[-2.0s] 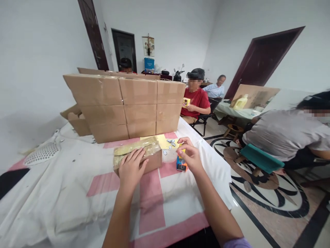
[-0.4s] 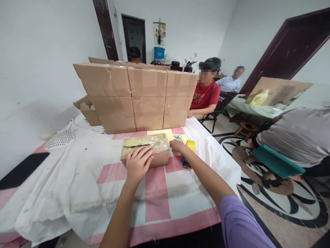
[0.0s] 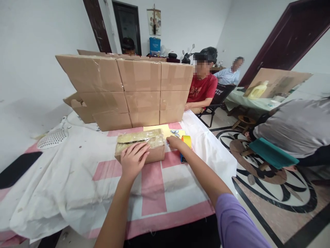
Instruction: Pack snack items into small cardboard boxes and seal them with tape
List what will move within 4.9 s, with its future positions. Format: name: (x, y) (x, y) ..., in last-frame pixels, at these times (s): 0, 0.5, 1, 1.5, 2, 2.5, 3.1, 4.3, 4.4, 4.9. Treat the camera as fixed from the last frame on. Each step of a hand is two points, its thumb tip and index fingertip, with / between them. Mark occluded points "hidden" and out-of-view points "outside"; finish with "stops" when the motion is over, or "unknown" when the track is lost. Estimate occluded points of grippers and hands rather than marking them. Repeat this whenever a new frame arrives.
small white sticker label: hidden hidden hidden (171, 138) (178, 133) (181, 131) (182, 134) (162, 149) stops
left hand: (147, 151)/(150, 146) (147, 151)/(149, 146) (147, 151)/(150, 146) (165, 139)/(166, 138) (179, 137)/(179, 134) (174, 129)/(171, 127) (170, 127)/(168, 126) (129, 134)/(126, 141) stops
right hand: (167, 146)/(167, 143) (166, 144)/(167, 140) (170, 141)/(168, 141) (172, 138)/(172, 139) (180, 135)/(179, 136) (181, 131)/(182, 131) (181, 134)/(181, 136) (163, 149)/(163, 148) (162, 149)/(163, 148) (163, 154)/(159, 148)

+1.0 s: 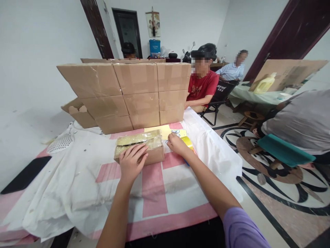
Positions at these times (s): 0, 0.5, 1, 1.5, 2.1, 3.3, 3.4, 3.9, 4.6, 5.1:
small white sticker label: hidden (169, 138) (176, 133) (179, 131) (181, 134) (161, 149) (161, 150) (161, 150) (161, 149) hidden
left hand: (145, 153)/(148, 147) (162, 140)/(163, 139) (176, 138)/(176, 135) (173, 129)/(170, 128) (169, 127)/(168, 126) (128, 136)/(126, 143) (128, 136)/(126, 143) (128, 136)/(126, 142) (128, 136)/(126, 141) (132, 137)/(128, 141)
right hand: (169, 141)/(168, 141) (170, 138)/(171, 140) (177, 136)/(177, 136) (180, 131)/(180, 131) (179, 134)/(179, 136) (163, 150)/(163, 149) (162, 149)/(163, 149) (163, 155)/(158, 149) (160, 159)/(158, 150) (158, 170)/(162, 136)

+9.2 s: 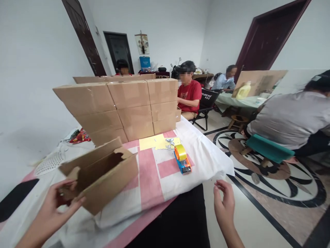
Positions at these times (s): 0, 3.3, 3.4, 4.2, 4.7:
small cardboard box with worn flaps: (101, 178) hidden (146, 174) (141, 177) (132, 182)
green and white drink carton: hidden (71, 134) (83, 138) (137, 177) (140, 174)
left hand: (84, 199)/(72, 182) (63, 134)/(47, 127) (72, 139)/(59, 129) (125, 182)/(134, 174) (128, 185)/(133, 174)

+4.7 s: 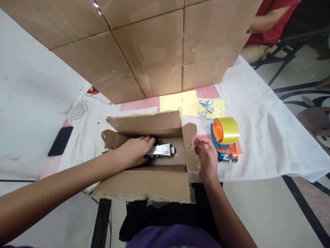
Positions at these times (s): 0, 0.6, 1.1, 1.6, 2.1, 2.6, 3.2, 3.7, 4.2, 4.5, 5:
small cardboard box with worn flaps: (150, 157) (153, 157) (150, 150) (155, 157) (152, 155) stops
orange and blue tape dispenser with yellow tape: (226, 139) (226, 139) (226, 139) (226, 139) (224, 143) (217, 144) (225, 150) (229, 161) (237, 181) (222, 182) (222, 185)
left hand: (144, 159)/(151, 147) (74, 180)/(69, 141) (110, 162)/(101, 140) (142, 167)/(148, 154) (169, 162)/(162, 140) (169, 164)/(153, 137) (162, 173)/(154, 150) (224, 217)/(221, 213) outside/(229, 244) outside/(216, 234) (208, 244)/(209, 237)
right hand: (203, 143)/(199, 141) (201, 166)/(198, 148) (187, 155)/(185, 149) (191, 151)/(181, 140) (237, 142)/(224, 141) (227, 142)/(222, 137) (242, 149)/(234, 140) unknown

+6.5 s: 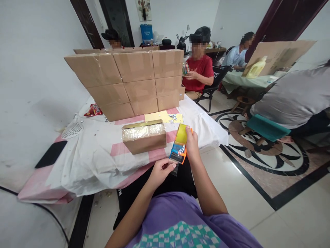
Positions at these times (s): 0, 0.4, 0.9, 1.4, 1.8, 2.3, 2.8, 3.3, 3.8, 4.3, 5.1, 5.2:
orange and blue tape dispenser with yellow tape: (180, 143) (176, 146) (178, 145) (175, 148) (174, 149) (178, 148) (177, 148) (177, 150) (177, 151) (176, 152) (181, 152) (181, 151)
left hand: (177, 164)/(178, 164) (175, 162)/(176, 163) (173, 159)/(175, 163) (173, 162)/(174, 164) (173, 164)/(173, 168) (176, 164)/(172, 162) (179, 162)/(176, 168) (179, 163)/(174, 171) stops
right hand: (186, 126)/(182, 132) (182, 131)/(177, 134) (187, 133)/(181, 136) (184, 137)/(180, 140) (184, 138)/(180, 141) (188, 136)/(183, 142) (187, 138)/(183, 139) (187, 139)/(182, 142) (186, 139)/(181, 145) (186, 141)/(182, 146) (193, 141)/(189, 141) (194, 141)/(189, 140)

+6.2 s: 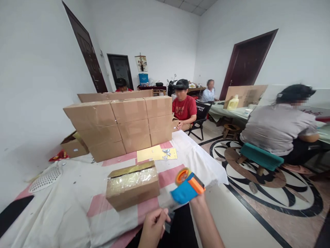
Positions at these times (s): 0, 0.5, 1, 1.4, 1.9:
orange and blue tape dispenser with yellow tape: (181, 180) (182, 164) (178, 161) stops
strip of clear tape: (168, 220) (152, 191) (154, 158) (139, 162) (138, 170)
left hand: (167, 210)/(169, 226) (149, 183)/(152, 190) (141, 169)/(146, 168) (138, 168)/(138, 165) (135, 185)/(132, 169)

